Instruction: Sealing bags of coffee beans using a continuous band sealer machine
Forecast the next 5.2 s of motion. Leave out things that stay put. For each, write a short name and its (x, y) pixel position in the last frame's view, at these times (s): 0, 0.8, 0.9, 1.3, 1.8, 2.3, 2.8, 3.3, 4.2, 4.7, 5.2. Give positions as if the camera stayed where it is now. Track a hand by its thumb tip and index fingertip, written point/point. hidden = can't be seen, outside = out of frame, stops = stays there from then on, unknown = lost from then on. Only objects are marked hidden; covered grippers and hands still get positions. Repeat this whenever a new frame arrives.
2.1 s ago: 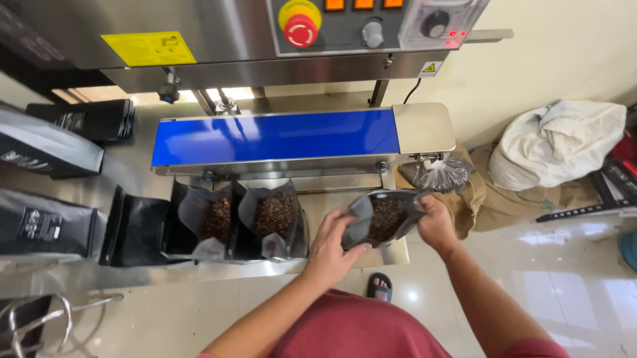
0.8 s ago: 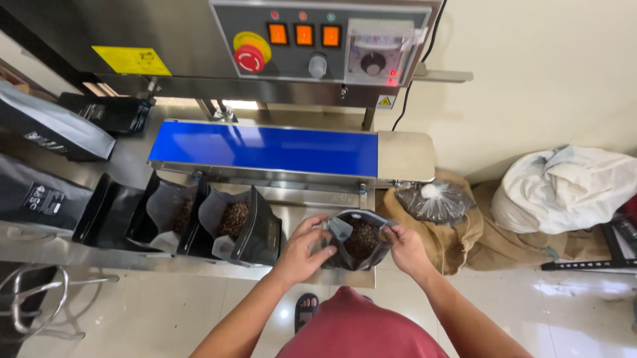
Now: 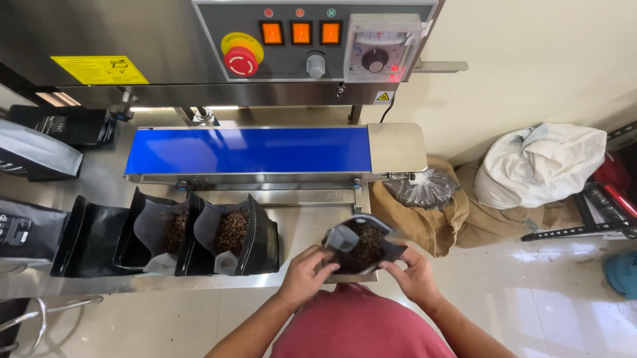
black coffee bean pouch: (360, 246) (361, 249) (359, 247) (355, 241) (358, 235) (360, 232) (359, 238) (361, 234) (358, 240) (360, 234) (360, 235)
left hand: (337, 264)/(332, 261) (332, 240)/(334, 217) (334, 233)/(339, 227) (326, 229)/(330, 221) (352, 229)/(344, 227) (345, 216)/(337, 216) (337, 221)/(341, 217) (369, 215)/(362, 210) (367, 223)/(360, 219) (347, 231)/(325, 213) (335, 239)/(328, 244)
right hand: (382, 261)/(384, 254) (385, 246)/(381, 229) (383, 241)/(380, 234) (384, 229)/(379, 223) (377, 228)/(388, 240) (387, 215)/(384, 220) (383, 220)/(392, 208) (384, 224)/(395, 215) (389, 244)/(387, 222) (381, 223)/(374, 221) (383, 220)/(375, 220)

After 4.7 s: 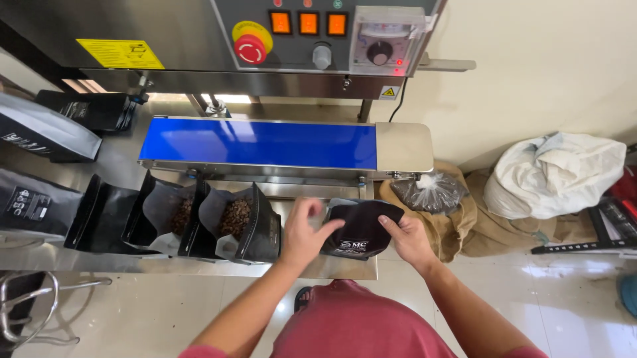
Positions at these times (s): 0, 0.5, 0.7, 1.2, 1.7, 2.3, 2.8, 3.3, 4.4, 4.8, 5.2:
black coffee bean pouch: (360, 229) (361, 230) (360, 228) (360, 228) (361, 227) (363, 223) (363, 223) (360, 224) (416, 141) (426, 122) (420, 117)
left hand: (347, 224)/(327, 205) (336, 232)/(329, 237) (324, 220)/(329, 201) (334, 215)/(331, 213) (352, 222)/(348, 213) (356, 226)/(357, 206) (349, 217)/(356, 212) (344, 217)/(351, 213) (400, 128)/(410, 121) (403, 117)/(417, 111) (391, 113)/(393, 112)
right hand: (382, 220)/(376, 217) (384, 216)/(377, 215) (383, 215)/(376, 212) (383, 219)/(376, 215) (386, 208)/(381, 209) (386, 204)/(395, 189) (393, 205)/(396, 189) (389, 230)/(384, 226) (438, 127)/(439, 125) (450, 105)/(448, 105) (451, 92)/(447, 95)

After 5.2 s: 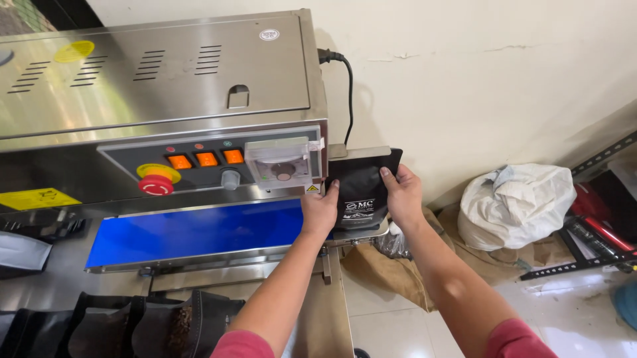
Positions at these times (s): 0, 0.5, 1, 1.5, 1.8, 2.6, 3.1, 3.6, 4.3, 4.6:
black coffee bean pouch: (360, 191) (355, 193) (354, 193) (351, 195) (352, 195) (351, 198) (348, 198) (338, 200) (326, 201) (319, 202)
left hand: (335, 188)/(336, 187) (333, 175)/(314, 167) (329, 173)/(311, 163) (332, 178)/(311, 162) (323, 179)/(315, 165) (318, 183)/(323, 181) (314, 177)/(316, 178) (303, 177)/(306, 178) (289, 178)/(294, 177) (284, 177)/(289, 175)
right hand: (380, 168)/(378, 170) (376, 168)/(376, 168) (377, 163)/(375, 168) (379, 163)/(375, 171) (377, 164)/(375, 171) (373, 165)/(371, 174) (368, 165)/(366, 174) (363, 167)/(361, 176) (349, 166)/(347, 176) (343, 165)/(341, 176)

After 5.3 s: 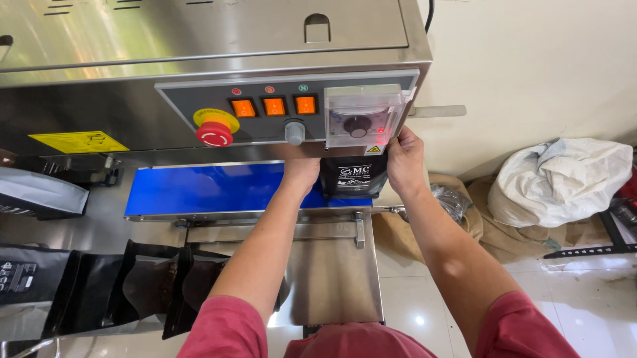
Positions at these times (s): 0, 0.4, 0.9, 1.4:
black coffee bean pouch: (355, 163) (349, 166) (343, 168) (336, 169)
left hand: (318, 132)/(325, 129) (312, 133)/(320, 130) (306, 140)/(317, 139) (302, 150)/(307, 146)
right hand: (386, 120)/(379, 133) (375, 126)/(372, 132) (373, 135)/(369, 136) (367, 142)/(365, 147)

